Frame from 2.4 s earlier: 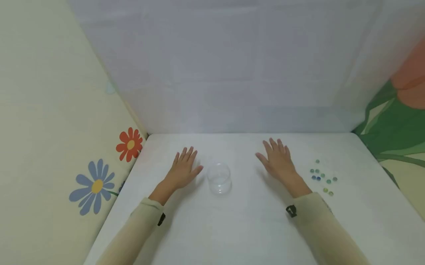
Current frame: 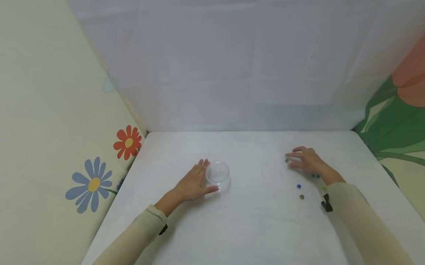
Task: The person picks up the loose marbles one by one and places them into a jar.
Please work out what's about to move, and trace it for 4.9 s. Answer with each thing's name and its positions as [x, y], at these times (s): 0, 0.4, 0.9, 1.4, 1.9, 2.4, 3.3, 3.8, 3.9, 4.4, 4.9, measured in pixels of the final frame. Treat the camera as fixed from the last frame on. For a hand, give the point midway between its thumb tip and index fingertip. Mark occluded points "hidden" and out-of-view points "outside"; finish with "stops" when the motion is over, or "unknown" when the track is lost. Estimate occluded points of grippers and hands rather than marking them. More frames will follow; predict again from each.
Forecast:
dark glass marble: [287, 160] [287, 160] [287, 161] [287, 160] [282, 158] [276, 158] [256, 162] [239, 165] [236, 165] [225, 170] [219, 179]
right hand: [281, 160] [280, 159] [280, 160] [280, 159] [275, 157] [269, 159] [249, 163] [232, 166] [229, 166] [219, 171] [214, 171]

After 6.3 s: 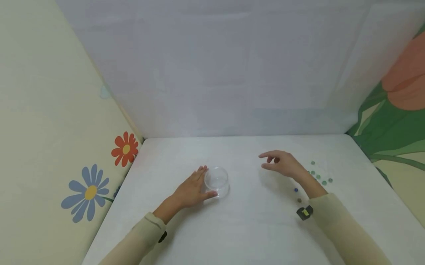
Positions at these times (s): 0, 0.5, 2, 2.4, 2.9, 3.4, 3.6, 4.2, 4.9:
right hand: [254, 161] [275, 155] [304, 158] [305, 161] [305, 163] [307, 162] [308, 162] [306, 159] [299, 157]

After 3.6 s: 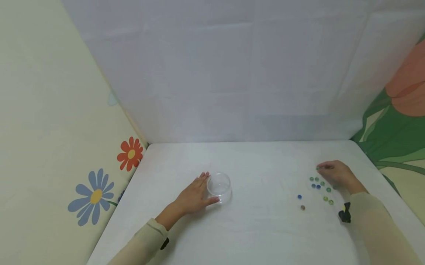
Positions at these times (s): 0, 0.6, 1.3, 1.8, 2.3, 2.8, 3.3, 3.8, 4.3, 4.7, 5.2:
green glass marble: [317, 169] [317, 166] [310, 164] [300, 167] [297, 167] [289, 170] [272, 175] [255, 179] [242, 178] [232, 179] [224, 179]
right hand: [312, 168] [310, 165] [302, 163] [292, 166] [289, 166] [281, 170] [265, 175] [247, 180] [235, 180] [225, 180] [216, 180]

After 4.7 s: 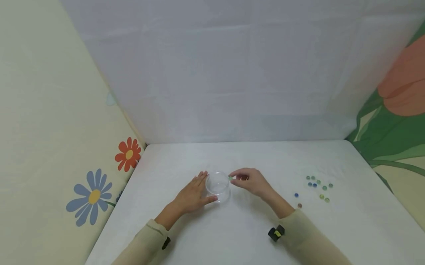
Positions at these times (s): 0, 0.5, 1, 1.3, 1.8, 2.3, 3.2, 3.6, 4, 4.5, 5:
green glass marble: [230, 178] [223, 178] [225, 184] [227, 188] [229, 194] stops
right hand: [223, 179] [215, 180] [212, 180] [212, 180] [216, 178] [229, 178] [266, 174] [280, 175] [293, 175] [311, 176] [321, 179]

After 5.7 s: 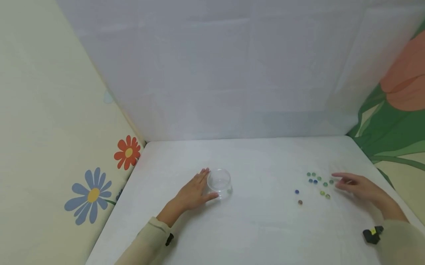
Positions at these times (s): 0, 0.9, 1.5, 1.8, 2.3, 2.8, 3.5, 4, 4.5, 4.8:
green glass marble: [331, 182] [331, 182] [331, 182] [331, 182] [331, 181] [328, 180] [321, 178] [317, 180] [308, 181] [304, 181]
right hand: [326, 180] [324, 181] [325, 182] [326, 181] [326, 181] [322, 179] [314, 178] [308, 179] [299, 181] [296, 182]

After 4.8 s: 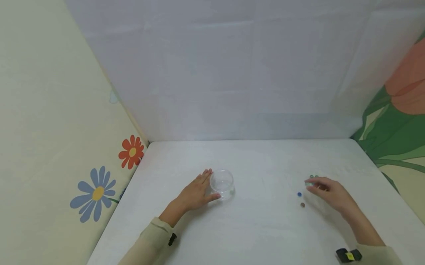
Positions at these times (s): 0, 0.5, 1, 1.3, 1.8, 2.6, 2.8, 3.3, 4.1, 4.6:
green glass marble: [307, 183] [300, 185] [292, 185] [287, 184] [280, 184] [266, 182] [263, 182] [254, 181] [238, 178] [231, 176]
right hand: [298, 184] [291, 185] [284, 185] [279, 185] [272, 185] [258, 183] [255, 182] [246, 181] [230, 178] [224, 176]

